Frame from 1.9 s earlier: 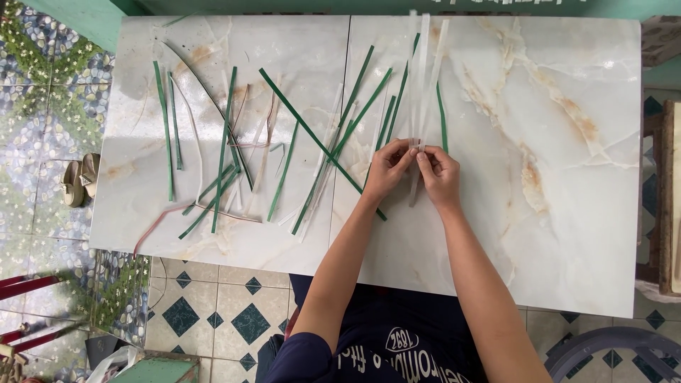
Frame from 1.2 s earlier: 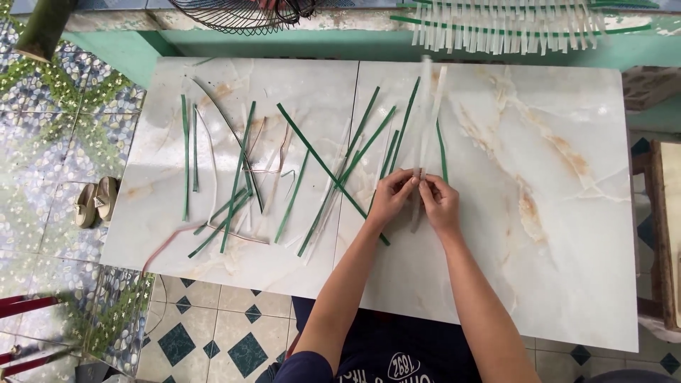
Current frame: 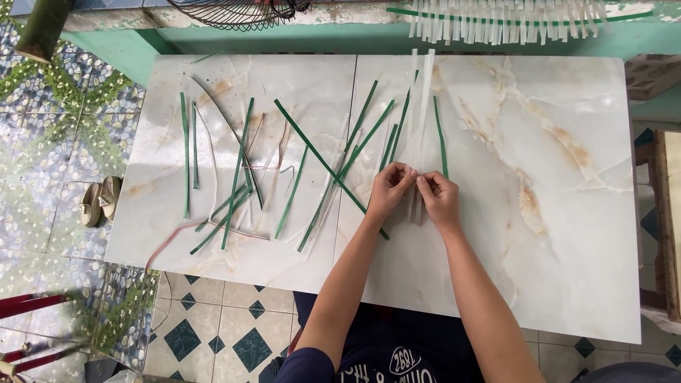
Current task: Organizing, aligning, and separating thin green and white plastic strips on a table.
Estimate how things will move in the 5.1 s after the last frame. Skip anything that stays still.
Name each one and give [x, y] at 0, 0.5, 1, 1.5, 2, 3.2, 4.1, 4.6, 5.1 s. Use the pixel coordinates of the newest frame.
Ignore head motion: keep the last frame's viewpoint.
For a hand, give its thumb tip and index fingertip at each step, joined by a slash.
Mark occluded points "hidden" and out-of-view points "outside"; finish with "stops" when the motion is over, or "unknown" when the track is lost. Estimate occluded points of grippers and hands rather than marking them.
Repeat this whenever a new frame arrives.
left hand: [416, 171]/[414, 171] [416, 172]/[415, 173] [413, 170]/[410, 156] [412, 168]/[418, 172] [413, 169]/[416, 169] [415, 170]/[415, 173] stops

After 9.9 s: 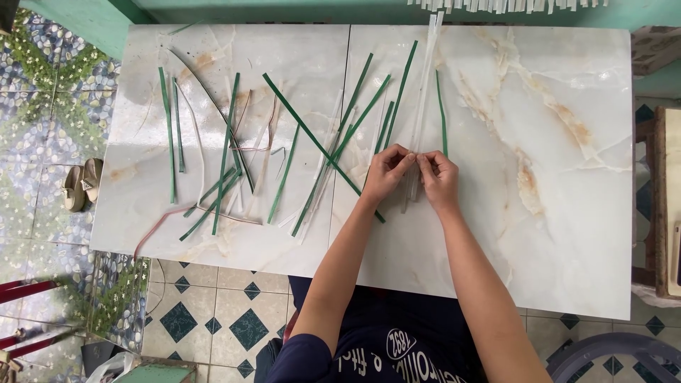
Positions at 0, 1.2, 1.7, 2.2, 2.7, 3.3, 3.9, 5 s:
bunch of translucent white plastic strips: [421, 111] [421, 113] [414, 113] [408, 116] stops
left hand: [414, 153]/[413, 159] [416, 154]/[416, 155] [413, 151]/[413, 149] [409, 148]/[409, 145] stops

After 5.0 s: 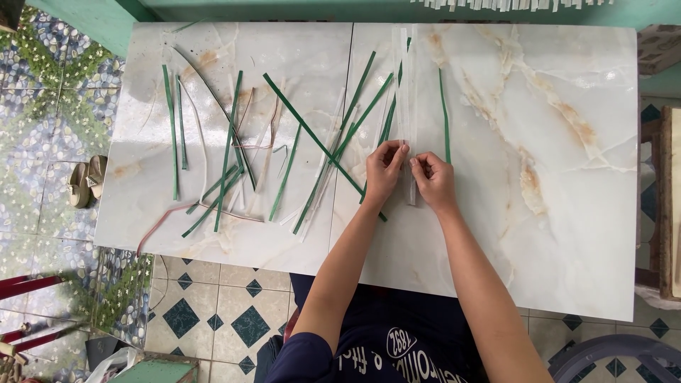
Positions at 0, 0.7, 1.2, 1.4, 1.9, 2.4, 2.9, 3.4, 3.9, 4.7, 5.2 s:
bunch of translucent white plastic strips: [408, 115] [408, 115] [409, 114] [409, 114] [409, 118] [407, 125] stops

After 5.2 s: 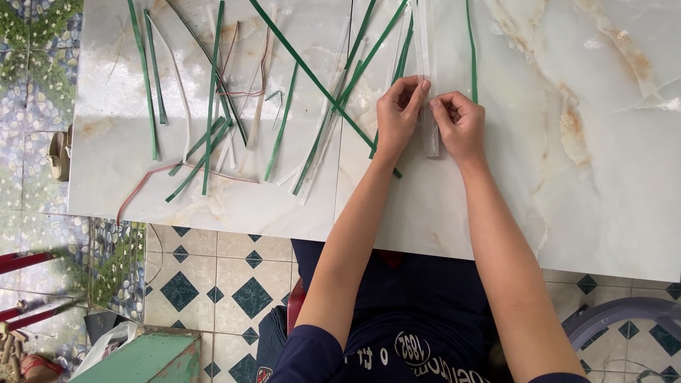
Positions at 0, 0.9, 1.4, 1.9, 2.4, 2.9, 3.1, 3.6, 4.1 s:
bunch of translucent white plastic strips: [426, 57] [425, 56] [427, 56] [435, 56] [456, 54] [454, 53] [455, 54] [449, 57] [455, 53]
left hand: [427, 81]/[426, 82] [428, 82]/[427, 81] [427, 83]/[428, 81] [434, 85]/[436, 87] [424, 80]/[436, 77] [437, 91]/[442, 82] [444, 91]/[446, 84] [445, 95]/[444, 84] [438, 91]/[442, 83]
right hand: [437, 98]/[432, 107] [435, 98]/[430, 106] [434, 98]/[431, 106] [439, 100]/[436, 106] [447, 93]/[445, 97] [455, 90]/[450, 93] [453, 90]/[447, 92] [450, 95]/[441, 97] [445, 93]/[443, 84]

